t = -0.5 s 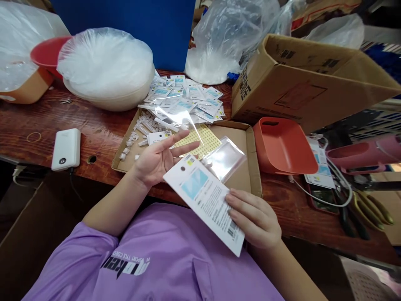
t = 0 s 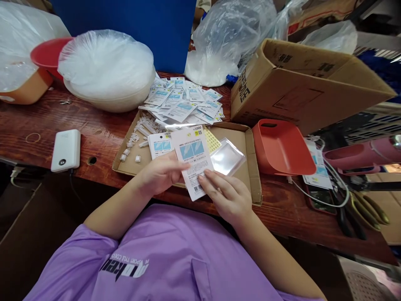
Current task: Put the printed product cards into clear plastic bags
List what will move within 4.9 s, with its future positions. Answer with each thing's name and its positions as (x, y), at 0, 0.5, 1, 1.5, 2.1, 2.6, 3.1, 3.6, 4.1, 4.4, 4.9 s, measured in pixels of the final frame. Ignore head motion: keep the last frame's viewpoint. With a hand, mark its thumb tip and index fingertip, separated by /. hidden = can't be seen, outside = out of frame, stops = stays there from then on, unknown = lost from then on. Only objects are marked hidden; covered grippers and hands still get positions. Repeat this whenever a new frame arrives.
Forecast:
printed product card: (194, 161) (181, 150) (176, 102) (162, 101) stops
clear plastic bag: (185, 146) (181, 149) (176, 102) (162, 101) stops
stack of printed product cards: (160, 146) (160, 146) (160, 146) (160, 146) (160, 152) (132, 163) (108, 171) (106, 174) (109, 178) (106, 180) (100, 186)
printed product card: hidden hidden hidden hidden hidden hidden hidden hidden (121, 172) (120, 173) (199, 178)
left hand: (188, 164)/(200, 150) (180, 177)/(188, 155) (172, 137)/(180, 123) unknown
right hand: (211, 185)/(202, 179) (182, 176)/(179, 164) (175, 128)/(169, 119) (172, 172)/(161, 156) (165, 165)/(168, 151) (147, 190)/(147, 161) (125, 193)/(122, 171) (126, 195)/(125, 179) (137, 193)/(129, 187) (127, 204)/(127, 190) (194, 177)/(191, 169)

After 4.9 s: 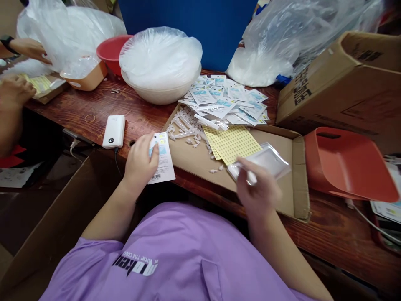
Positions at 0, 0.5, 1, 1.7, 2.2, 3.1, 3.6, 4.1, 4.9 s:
stack of printed product cards: (160, 159) (204, 153) stops
printed product card: (246, 173) (289, 210) (264, 202) (288, 195) (257, 178) (216, 148) (207, 112) hidden hidden
clear plastic bag: hidden (265, 168) (269, 165) (284, 142) (264, 146) (218, 140) (208, 112) hidden hidden
printed product card: hidden hidden hidden hidden hidden (158, 154) (158, 154) (155, 161) (268, 204)
left hand: (159, 147)/(158, 135) (266, 175)/(244, 159) (263, 166)/(254, 157) (276, 152)/(277, 155) (249, 173)/(266, 151) (209, 178)/(210, 150) (209, 147)/(212, 124) (212, 99)/(203, 92) (265, 177)/(246, 162)
right hand: (237, 172)/(239, 163) (303, 237)/(310, 228) (284, 234)/(279, 224) (284, 222)/(299, 220) (262, 211)/(275, 210) (209, 181)/(204, 165) (208, 136)/(217, 112) (164, 185)/(158, 163) (282, 233)/(274, 222)

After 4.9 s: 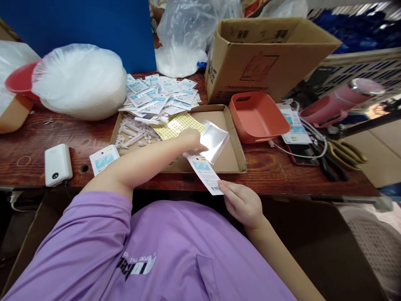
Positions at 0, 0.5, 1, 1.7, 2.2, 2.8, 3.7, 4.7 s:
printed product card: (206, 174) (211, 169) (212, 158) (187, 150) (162, 149) (150, 139) (110, 120) hidden
clear plastic bag: (210, 142) (210, 140) (207, 123) (174, 121) (162, 134) (153, 138) (115, 121) hidden
clear plastic bag: hidden hidden hidden hidden hidden hidden (124, 166) (44, 173)
left hand: (210, 151)/(196, 144) (202, 142)/(198, 139) (202, 129)/(200, 130) (178, 132)/(184, 126) (172, 162)/(170, 140) (153, 165)/(163, 157) (122, 171)/(127, 156) (58, 180)/(54, 173)
right hand: (228, 191)/(217, 185) (227, 188)/(217, 180) (221, 178)/(214, 172) (202, 176)/(198, 168) (178, 183)/(169, 172) (163, 167)/(157, 154) (128, 146)/(130, 125) (117, 194)/(107, 176)

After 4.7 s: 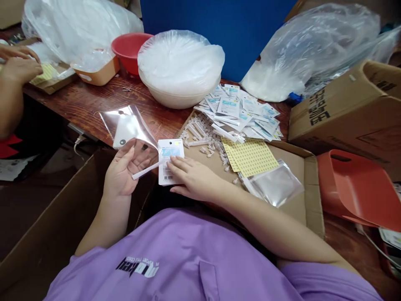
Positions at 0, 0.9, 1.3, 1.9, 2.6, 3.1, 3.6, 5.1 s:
printed product card: (171, 161) (196, 190) (207, 177) (203, 182) (206, 156) (203, 151) (224, 142) hidden
clear plastic bag: (130, 138) (132, 131) (157, 137) (171, 131) (197, 131) (204, 143) (226, 143) hidden
printed product card: hidden hidden hidden hidden (182, 160) (182, 160) (182, 160) (176, 167)
clear plastic bag: hidden hidden hidden hidden hidden hidden (201, 154) (128, 132)
left hand: (137, 150)/(136, 142) (142, 145)/(141, 129) (149, 138)/(168, 127) (171, 143)/(185, 133) (206, 160)/(214, 148) (206, 160)/(208, 144) (212, 179)/(223, 164) (127, 140)/(132, 124)
right hand: (172, 189)/(168, 166) (226, 206)/(217, 202) (238, 200)/(228, 193) (233, 207)/(223, 201) (221, 189)/(216, 174) (212, 192)/(212, 175) (213, 175)/(242, 143) (180, 188)/(173, 182)

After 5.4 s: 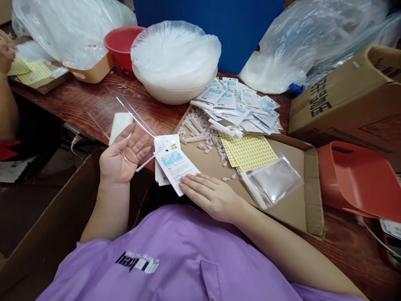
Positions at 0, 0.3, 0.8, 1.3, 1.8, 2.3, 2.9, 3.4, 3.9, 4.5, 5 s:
printed product card: (177, 166) (178, 168) (172, 166) (184, 183) (197, 167) (202, 172) (220, 153) (228, 141) (240, 93) hidden hidden
clear plastic bag: (125, 132) (125, 125) (123, 126) (145, 119) (167, 129) (192, 149) (214, 148) (222, 144) (236, 94) hidden hidden
printed product card: hidden hidden hidden hidden hidden hidden (184, 155) (184, 155) (184, 155) (192, 180) (340, 248)
left hand: (128, 140)/(135, 125) (132, 137)/(138, 122) (123, 135)/(134, 123) (143, 129)/(161, 118) (161, 131)/(184, 127) (180, 134)/(203, 138) (207, 193)/(228, 167) (208, 190)/(232, 169) (186, 149)/(187, 122) (219, 142)/(226, 141) (285, 194)/(259, 168)
right hand: (195, 194)/(181, 187) (193, 193)/(183, 190) (192, 189)/(181, 184) (213, 211)/(207, 211) (213, 199)/(200, 191) (205, 217)/(196, 212) (214, 190)/(204, 175) (212, 177)/(227, 144) (220, 126)/(242, 93) (203, 192)/(191, 183) (314, 262)/(333, 265)

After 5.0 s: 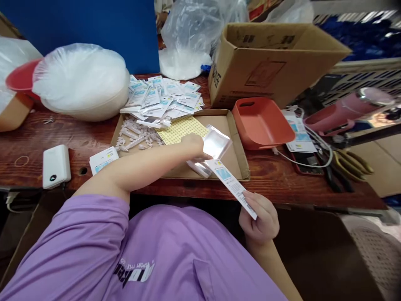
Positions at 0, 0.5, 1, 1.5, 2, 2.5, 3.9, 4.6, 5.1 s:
printed product card: (231, 186) (248, 183) (202, 186) (185, 193) (176, 180) (148, 160) hidden hidden hidden
clear plastic bag: (211, 149) (211, 149) (166, 135) (145, 124) (155, 149) (162, 153) hidden hidden hidden
printed product card: hidden hidden (107, 174) (107, 174) (107, 174) (107, 174) (108, 176) (118, 196) (208, 178)
left hand: (215, 159)/(197, 146) (203, 138)/(201, 141) (167, 146)/(174, 141) (144, 144)/(156, 134) (147, 148)/(153, 138) (166, 186)/(171, 155) (127, 118)/(129, 103) (146, 133)/(152, 128) (209, 152)/(198, 147)
right hand: (242, 203)/(244, 199) (244, 199)/(250, 195) (215, 205)/(211, 203) (208, 207)/(202, 208) (197, 199)/(188, 197) (178, 181)/(166, 169) (118, 201)/(111, 185) (143, 209)/(130, 207) (227, 196)/(214, 187)

